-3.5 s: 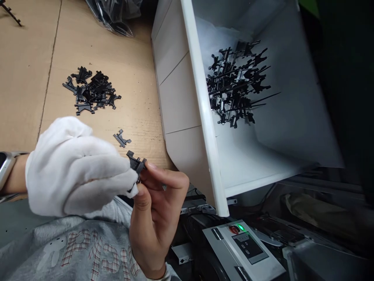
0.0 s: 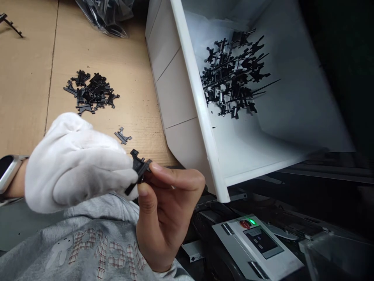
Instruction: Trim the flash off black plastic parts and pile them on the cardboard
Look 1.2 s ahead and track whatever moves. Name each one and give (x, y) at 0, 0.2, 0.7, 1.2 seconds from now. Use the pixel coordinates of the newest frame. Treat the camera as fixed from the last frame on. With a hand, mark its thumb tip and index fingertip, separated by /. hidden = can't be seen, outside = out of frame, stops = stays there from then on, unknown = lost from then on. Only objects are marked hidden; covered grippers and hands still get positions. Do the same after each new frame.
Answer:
black plastic part: (139, 163) (139, 163) (142, 157) (145, 151)
slim utility knife: (138, 178) (138, 177) (136, 187) (141, 184)
right hand: (132, 187)/(154, 167) (136, 189)/(157, 166) (118, 186)/(137, 170) (161, 155)/(143, 141)

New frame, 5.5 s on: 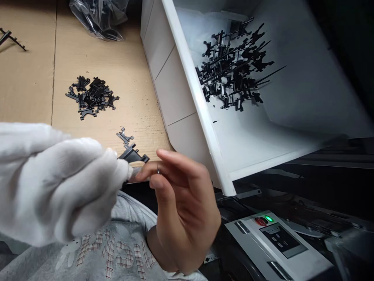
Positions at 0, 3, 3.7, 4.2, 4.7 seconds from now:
right hand: (146, 175)/(156, 152) (130, 180)/(134, 162) (130, 176)/(130, 159) (161, 158)/(164, 146) (131, 139)/(124, 127)

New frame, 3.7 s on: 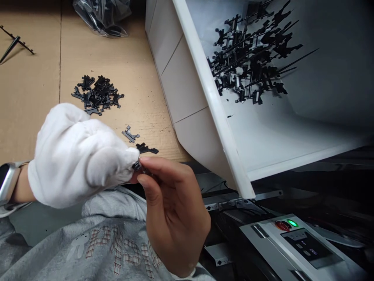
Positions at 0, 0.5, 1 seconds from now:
right hand: (136, 175)/(135, 158) (169, 157)/(172, 144) (137, 138)/(129, 126)

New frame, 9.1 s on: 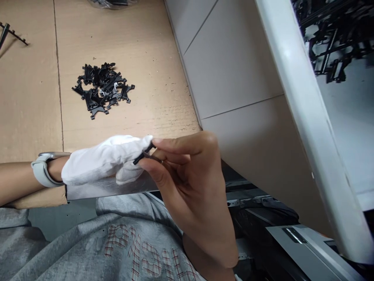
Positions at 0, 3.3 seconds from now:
black plastic part: (144, 153) (143, 131)
right hand: (136, 164)/(153, 156) (117, 146)/(144, 169)

